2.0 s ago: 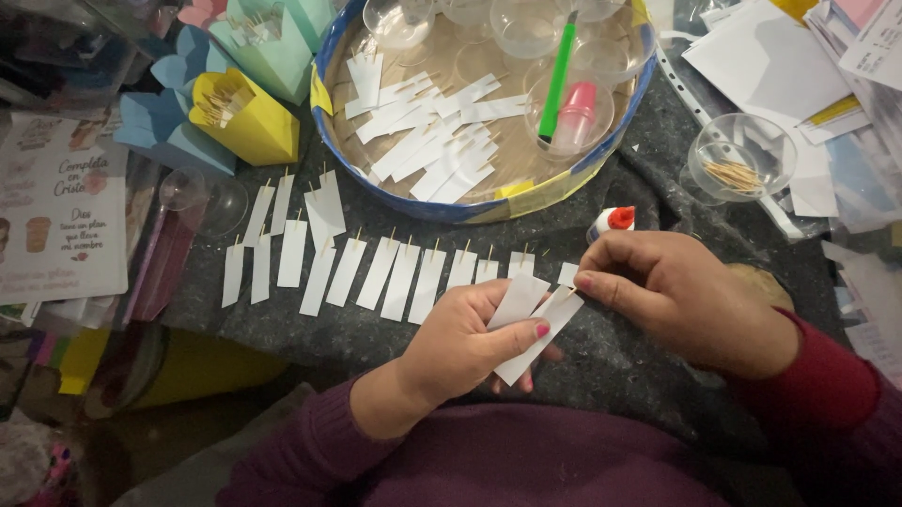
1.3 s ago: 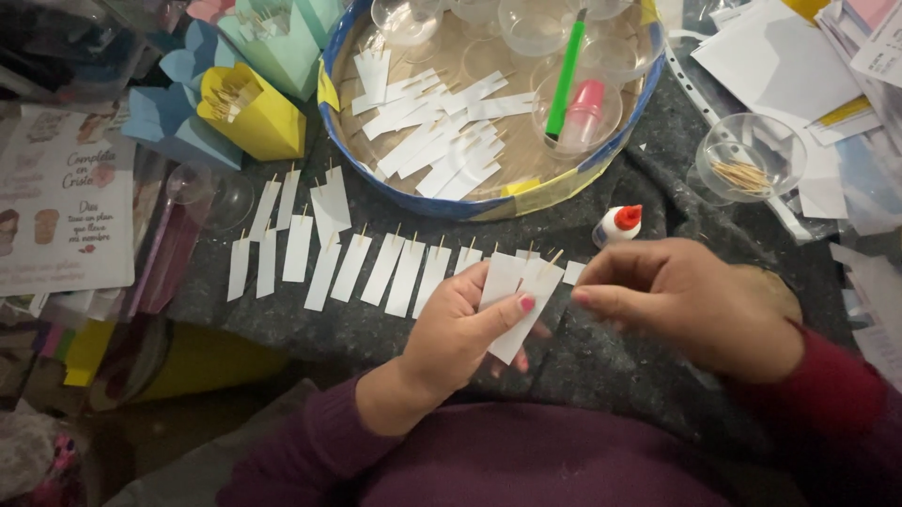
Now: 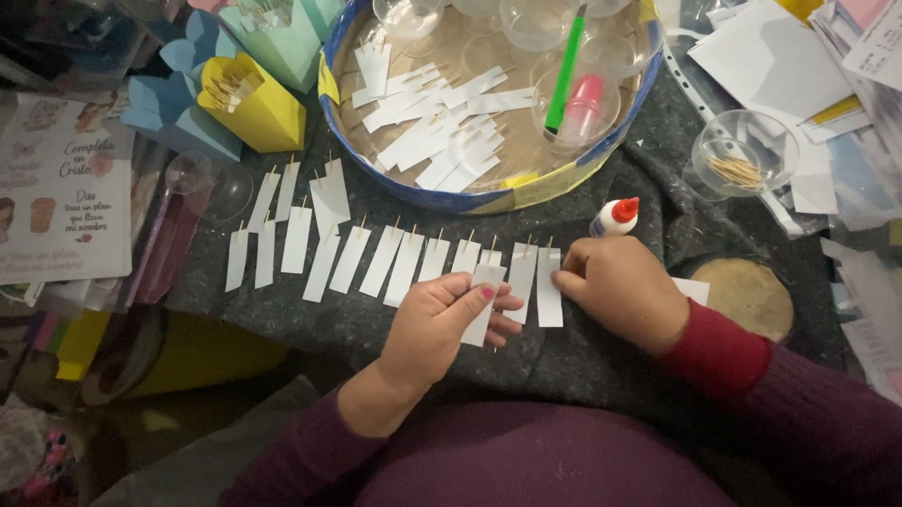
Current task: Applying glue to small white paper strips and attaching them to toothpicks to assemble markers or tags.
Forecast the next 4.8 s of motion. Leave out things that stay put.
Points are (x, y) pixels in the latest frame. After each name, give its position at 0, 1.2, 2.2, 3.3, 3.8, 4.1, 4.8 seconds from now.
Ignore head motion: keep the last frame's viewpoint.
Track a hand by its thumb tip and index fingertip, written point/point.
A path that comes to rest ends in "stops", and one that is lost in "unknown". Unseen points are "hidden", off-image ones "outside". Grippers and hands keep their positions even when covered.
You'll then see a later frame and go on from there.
white glue bottle with red cap: (615, 218) (612, 222) (631, 227) (620, 242) (639, 223) (614, 242) (608, 251)
bunch of white paper strips: (482, 300) (531, 270) (534, 272) (539, 278) (543, 279) stops
white paper strip with toothpick: (550, 289) (548, 325) (548, 325) (548, 325) (548, 325) (548, 325) hidden
left hand: (489, 284)/(506, 291) (536, 253)/(558, 251) (539, 256)/(557, 248) (549, 267)/(563, 250) (551, 271)/(563, 252) (555, 275)/(566, 252) (557, 278)/(568, 255)
right hand: (554, 278)/(570, 281) (606, 253)/(619, 217) (612, 252)/(631, 213) (599, 260)/(613, 225) (623, 241)/(638, 213) (598, 264)/(614, 226) (592, 272)/(601, 237)

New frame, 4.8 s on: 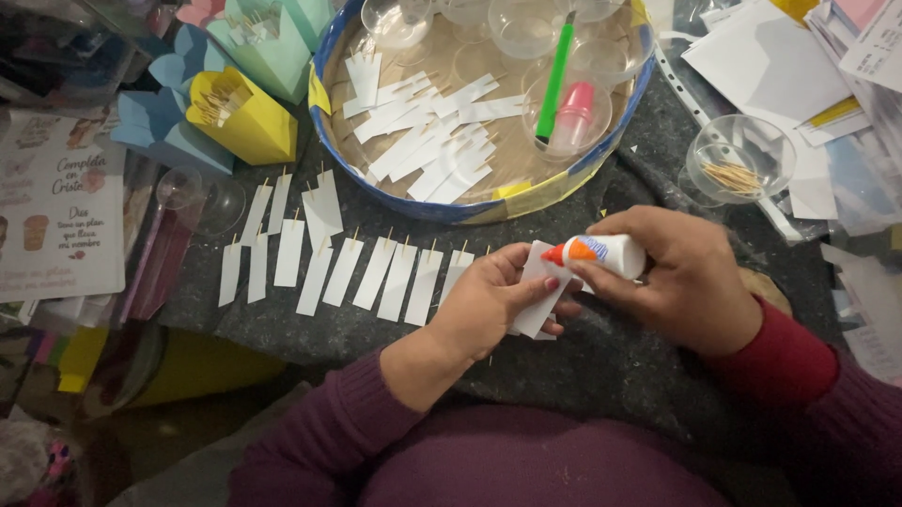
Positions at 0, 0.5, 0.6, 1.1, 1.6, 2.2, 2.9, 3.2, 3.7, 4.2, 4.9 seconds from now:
white glue bottle with red cap: (600, 255) (645, 208) (657, 193) (596, 209) (585, 228) stops
left hand: (551, 283)/(562, 260) (552, 284)/(562, 261) (553, 283)/(563, 264) (551, 284)/(562, 267) (550, 284)/(560, 264) (554, 287)/(564, 267) (549, 287)/(560, 264) (551, 283)/(561, 264) (556, 295)/(569, 268) stops
right hand: (585, 276)/(593, 241) (631, 219)/(648, 197) (666, 220)/(677, 179) (603, 243)/(601, 185) (624, 243)/(615, 198) (730, 178)/(745, 181) (714, 175)/(727, 175) (687, 202)/(681, 175) (621, 259)/(610, 257) (604, 261)/(592, 264) (600, 262)/(593, 258)

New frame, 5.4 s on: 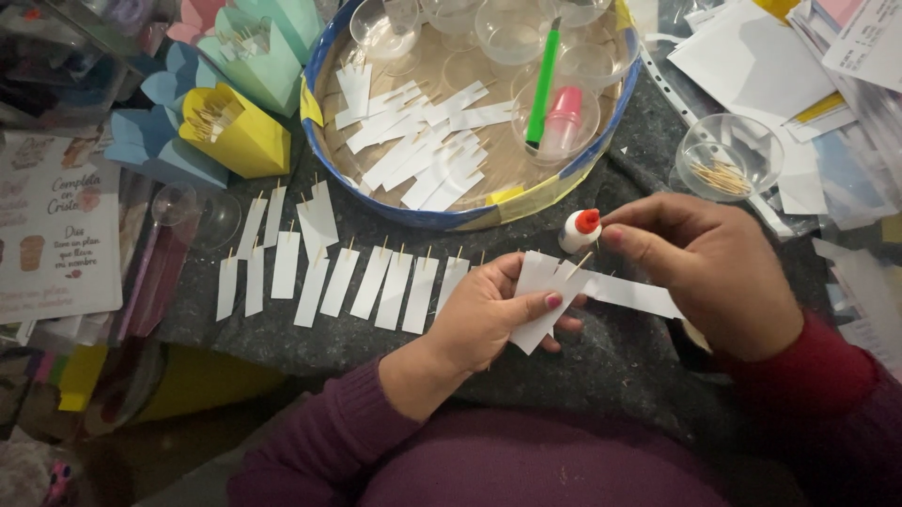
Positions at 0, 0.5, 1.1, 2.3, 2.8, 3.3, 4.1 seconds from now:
bunch of white paper strips: (545, 300) (542, 297) (545, 299) (547, 304) (557, 326) (558, 334) (558, 334)
wooden toothpick: (579, 265) (575, 260) (582, 268) (587, 277) (605, 312) (607, 323) (606, 323)
wooden toothpick: hidden hidden hidden hidden (632, 241) (576, 293) (575, 296)
left hand: (553, 301)/(562, 269) (550, 298)/(560, 270) (556, 304)/(567, 273) (557, 310)/(569, 280) (562, 329)/(577, 299) (564, 347)/(582, 317) (566, 345)/(585, 313)
right hand: (613, 243)/(604, 238) (763, 130)/(765, 127) (710, 164)/(726, 170) (738, 132)/(741, 134) (783, 204)/(781, 205) (593, 295)/(584, 291) (595, 294)/(591, 298)

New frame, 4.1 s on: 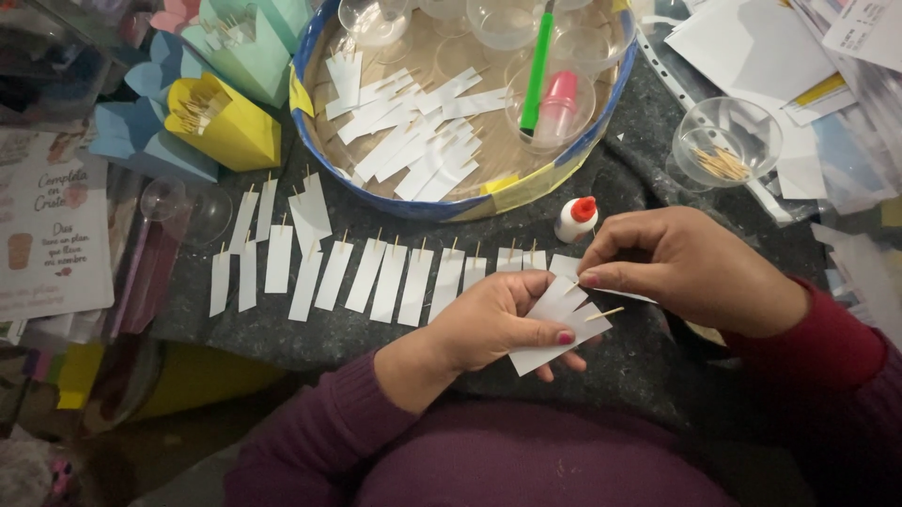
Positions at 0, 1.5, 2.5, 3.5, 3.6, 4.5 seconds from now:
bunch of white paper strips: (557, 325) (560, 321) (502, 293) (507, 320) (511, 324) (531, 326)
wooden toothpick: (605, 314) hidden hidden (545, 296) (548, 300) (568, 299)
wooden toothpick: (574, 287) (575, 276) hidden hidden (613, 236) (543, 284)
left hand: (564, 337)/(583, 304) (570, 332)/(582, 298) (512, 301)/(520, 267) (519, 327)/(528, 293) (523, 330)/(531, 296) (540, 332)/(552, 293)
right hand: (593, 285)/(590, 289) (581, 295)/(582, 273) (598, 275)/(589, 269) (608, 251)/(608, 246) (618, 246)/(621, 240) (563, 278)/(552, 274)

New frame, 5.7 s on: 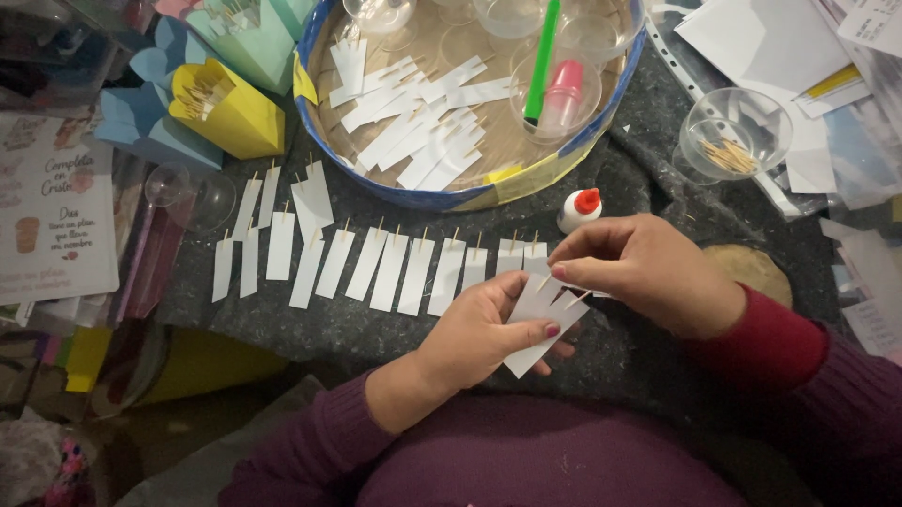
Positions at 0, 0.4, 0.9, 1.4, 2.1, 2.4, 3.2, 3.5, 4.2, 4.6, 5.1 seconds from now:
bunch of white paper strips: (541, 323) (534, 305) (513, 298) (495, 307) (478, 307) (447, 316) (412, 318) (405, 321) (419, 345) (455, 344) (462, 344)
wooden toothpick: (578, 299) (567, 279) hidden hidden hidden hidden hidden hidden hidden hidden hidden
wooden toothpick: (544, 283) (526, 270) hidden hidden hidden hidden hidden hidden hidden hidden hidden
white paper strip with toothpick: hidden hidden hidden (529, 312) (513, 313) (481, 321) (431, 327) (431, 327) (431, 327) hidden hidden
white paper strip with toothpick: hidden hidden hidden hidden hidden hidden hidden hidden (421, 346) (463, 347) (470, 345)
left hand: (558, 329)/(559, 300) (542, 318)/(551, 278) (525, 299)/(527, 268) (522, 313)/(528, 291) (504, 314)/(508, 294) (473, 326)/(473, 313) (434, 323)/(426, 324) (422, 315)/(414, 320) (415, 330)/(422, 320) (454, 334)/(458, 322) (463, 340)/(462, 322)
right hand: (557, 274)/(553, 272) (598, 234)/(576, 234) (561, 297)/(553, 294) (557, 291)/(553, 296) (540, 304)/(545, 316) (526, 317)/(541, 329) (522, 311)/(523, 316) (522, 309)/(523, 315) (512, 326)/(505, 323) (509, 318)/(500, 310) (514, 316)/(508, 321)

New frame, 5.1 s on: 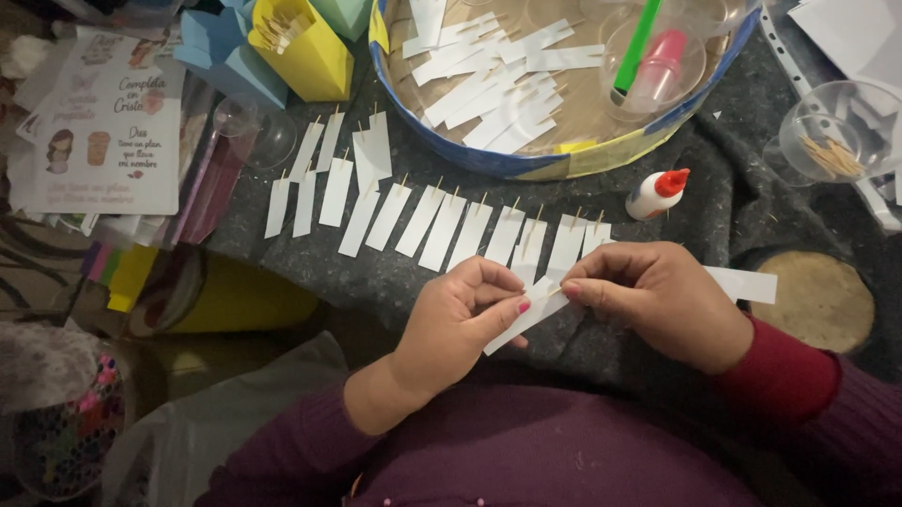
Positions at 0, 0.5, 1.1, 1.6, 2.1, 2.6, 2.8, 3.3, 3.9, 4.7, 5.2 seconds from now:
bunch of white paper strips: (519, 313) (520, 313) (516, 306) (521, 322) (522, 324) (502, 290) (491, 283) (488, 282) (493, 283) (492, 280) (498, 286)
white paper strip with toothpick: (524, 315) (526, 318) (524, 309) (525, 323) (526, 325) (526, 308) (525, 304) (538, 278) (538, 286) (536, 282) (544, 289)
left hand: (521, 308)/(520, 291) (522, 310)/(522, 291) (521, 302)/(518, 282) (520, 293)/(536, 283) (519, 290)/(540, 294) (521, 296)/(525, 250) (501, 290)/(516, 261) (507, 298)/(514, 289) (511, 297)/(522, 286) (509, 293)/(520, 286) (517, 299)/(529, 292)
right hand: (574, 293)/(566, 297) (578, 295)/(566, 294) (575, 302)/(573, 301) (571, 299)/(572, 305) (573, 302)/(570, 305) (574, 291)/(573, 298) (575, 285)/(576, 293) (593, 274)/(584, 256) (602, 289)/(573, 262) (605, 281)/(571, 247) (582, 280)/(574, 286)

